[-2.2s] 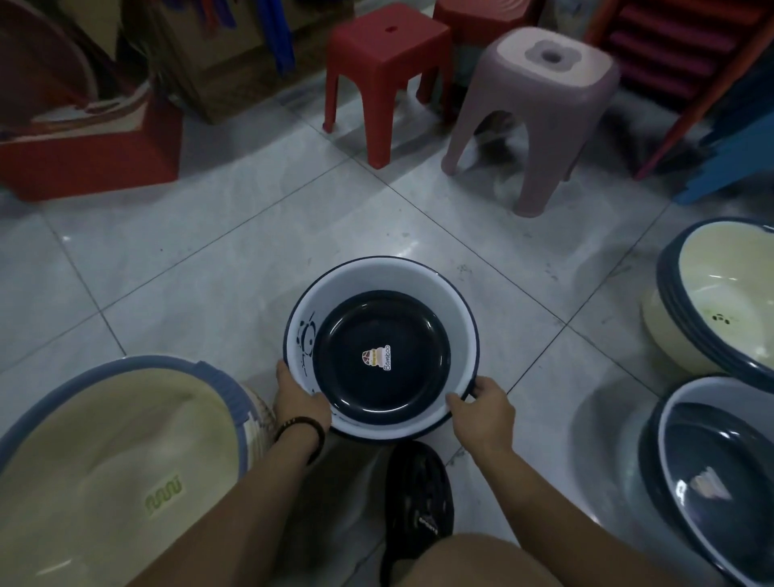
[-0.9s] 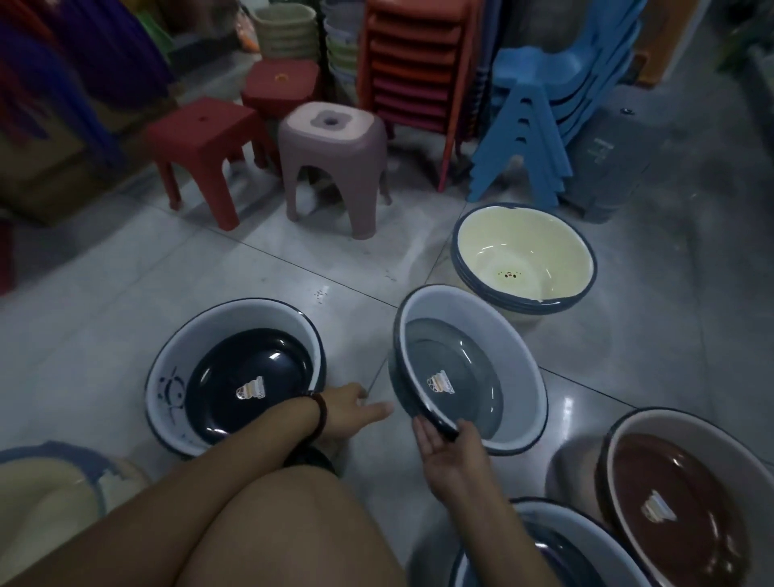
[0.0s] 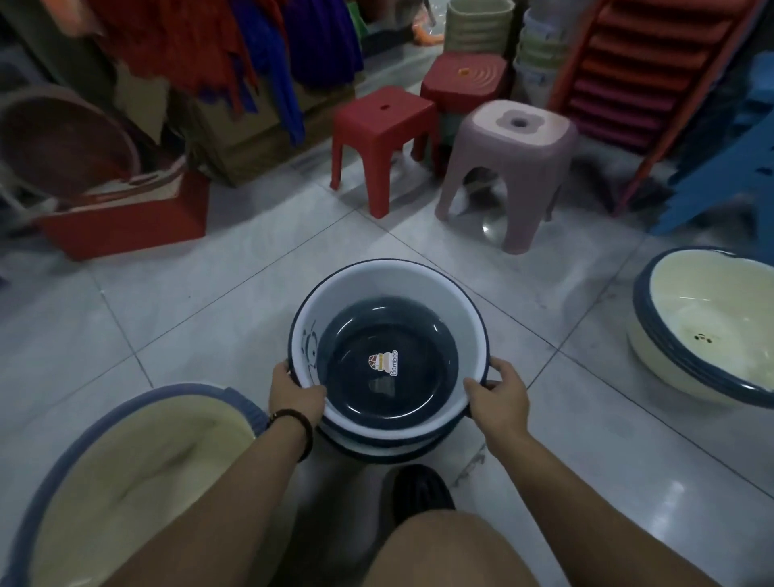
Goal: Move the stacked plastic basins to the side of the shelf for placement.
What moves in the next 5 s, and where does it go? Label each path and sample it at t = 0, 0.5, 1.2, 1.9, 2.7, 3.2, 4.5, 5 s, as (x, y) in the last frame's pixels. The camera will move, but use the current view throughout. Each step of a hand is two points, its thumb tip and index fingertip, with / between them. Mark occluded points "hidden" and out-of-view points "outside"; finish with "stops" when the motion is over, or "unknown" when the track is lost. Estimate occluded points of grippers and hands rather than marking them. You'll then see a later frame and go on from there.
blue translucent basin with white rim: (388, 351) (382, 371) (397, 384) (397, 384) (397, 384) (397, 384) hidden hidden
blue translucent basin with white rim: outside outside outside outside (437, 393) (384, 359) (416, 364) (416, 364)
left hand: (323, 390)/(299, 365) (321, 412)/(311, 385) (512, 460)/(524, 439) (568, 505)/(557, 495) (343, 401)/(344, 388) (325, 408)/(310, 398) (508, 416)/(492, 435) outside
right hand: (468, 380)/(483, 358) (457, 396)/(465, 373) outside outside (534, 362)/(600, 344) (464, 386)/(464, 381) outside outside

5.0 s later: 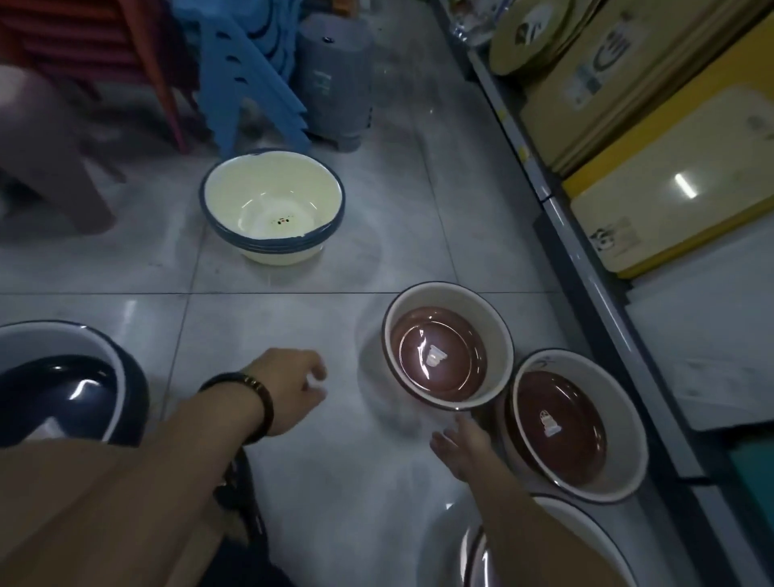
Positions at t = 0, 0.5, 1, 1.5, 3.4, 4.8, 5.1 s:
brown translucent basin with white rim: (447, 346) (443, 343) (262, 280) outside hidden outside outside
brown translucent basin with white rim: (576, 425) (576, 425) (576, 425) hidden (596, 429) outside outside
left hand: (331, 389)/(328, 382) (332, 385)/(317, 362) (179, 353)/(171, 345) outside (443, 431)/(447, 431) outside outside
right hand: (448, 414)/(446, 420) (443, 375)/(436, 375) (225, 387)/(198, 390) (103, 348)/(96, 299) (566, 481)/(566, 482) (167, 296)/(171, 279) (69, 346)/(62, 324)

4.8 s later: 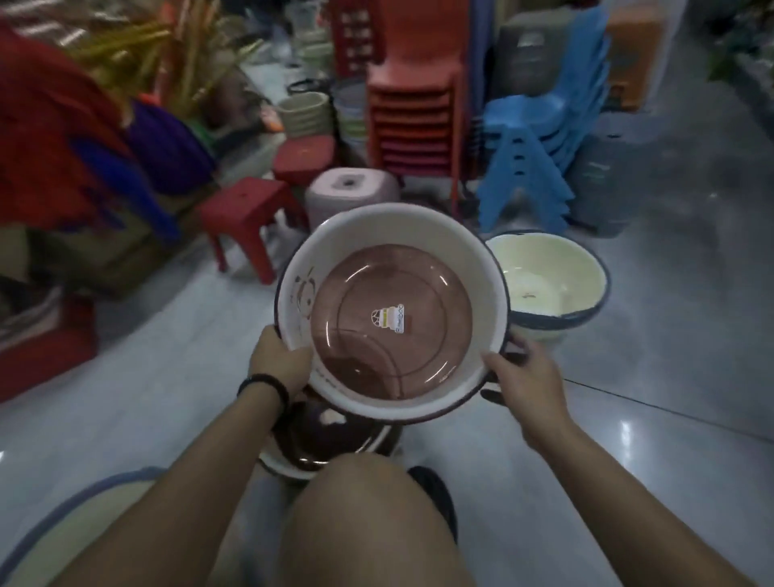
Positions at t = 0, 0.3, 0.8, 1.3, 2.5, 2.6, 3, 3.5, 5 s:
brown translucent basin with white rim: (392, 312) (305, 364) (312, 396) (330, 390) (330, 390) (330, 390) (330, 390) (330, 390) hidden
brown translucent basin with white rim: hidden hidden hidden hidden outside outside outside (600, 439) (319, 397)
left hand: (311, 348)/(302, 338) (250, 413)/(226, 396) (264, 441)/(248, 428) (344, 374)/(343, 372) outside outside outside (498, 413)/(476, 441) (260, 439)/(241, 424)
right hand: (485, 352)/(487, 338) (392, 365)/(395, 349) (386, 398)/(389, 382) (437, 404)/(446, 383) outside outside outside (654, 469)/(650, 448) (373, 402)/(382, 403)

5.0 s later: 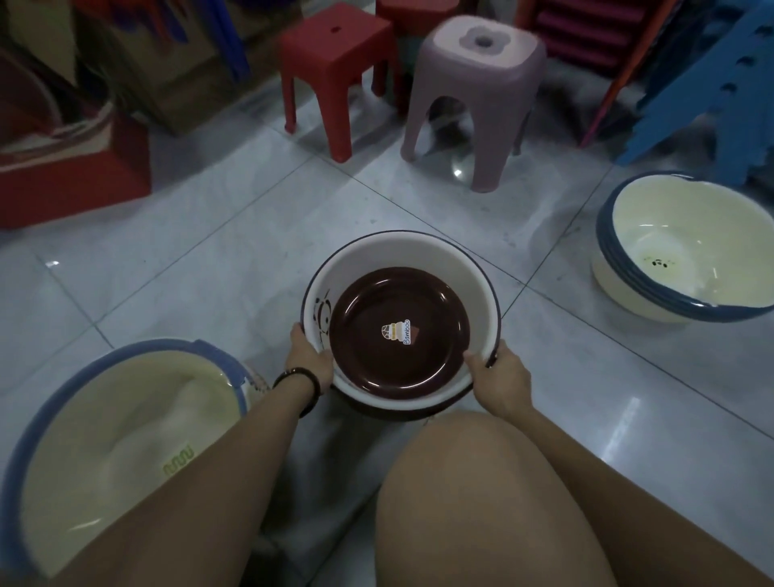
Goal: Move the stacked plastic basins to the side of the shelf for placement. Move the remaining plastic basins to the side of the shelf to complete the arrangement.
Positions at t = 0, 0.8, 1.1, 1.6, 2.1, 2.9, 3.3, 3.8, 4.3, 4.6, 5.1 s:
left hand: (329, 351)/(309, 326) (84, 474)/(105, 469) (85, 460)/(76, 432) outside unknown
right hand: (470, 350)/(478, 354) (144, 428)/(189, 416) (115, 427)/(148, 404) outside unknown

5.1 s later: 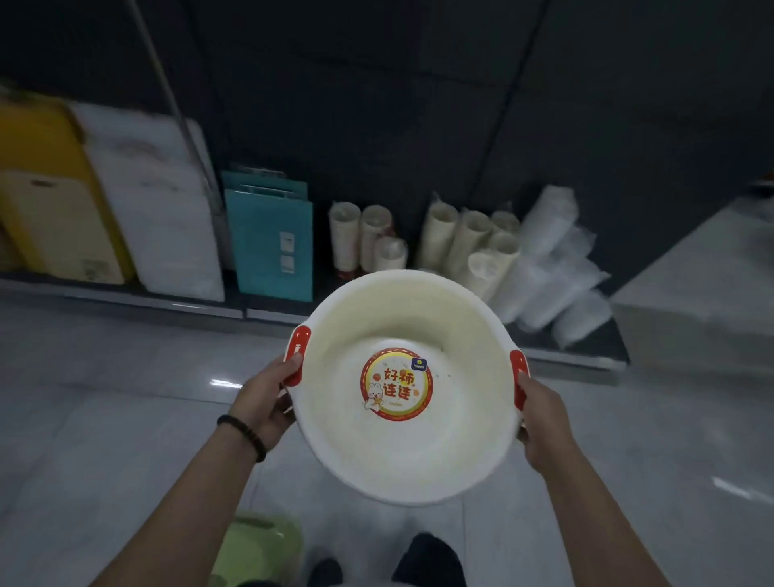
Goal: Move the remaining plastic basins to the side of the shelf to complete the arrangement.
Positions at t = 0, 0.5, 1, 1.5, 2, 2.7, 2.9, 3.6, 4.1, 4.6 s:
white basin with red handles: (405, 386) (250, 280) (25, 295) outside outside outside outside outside outside outside
left hand: (303, 357)/(306, 354) (135, 315)/(137, 323) outside outside outside outside outside outside outside outside
right hand: (519, 377)/(505, 391) (322, 215)/(322, 229) (83, 203)/(97, 212) outside outside outside outside outside outside outside

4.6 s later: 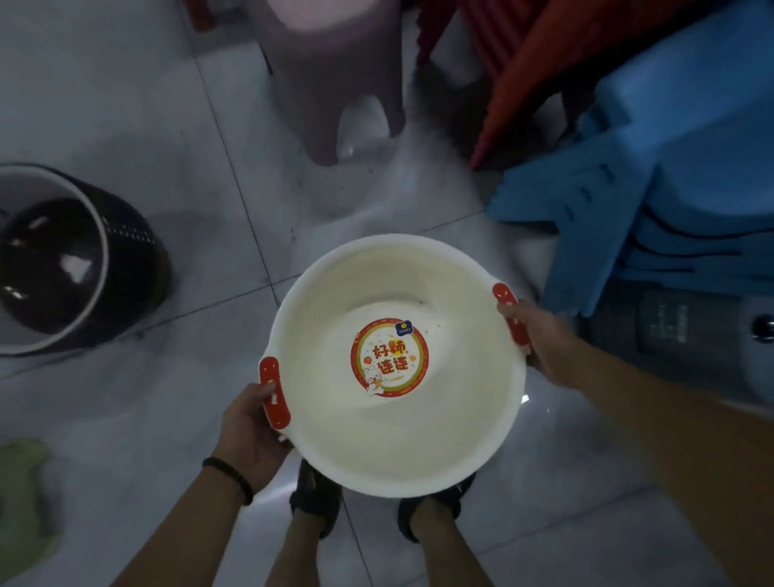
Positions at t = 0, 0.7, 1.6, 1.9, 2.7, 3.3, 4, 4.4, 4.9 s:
white basin with red handles: (395, 364) hidden hidden hidden hidden hidden outside outside outside
stack of cream basins with dark blue rims: (406, 377) hidden hidden hidden hidden hidden outside outside outside

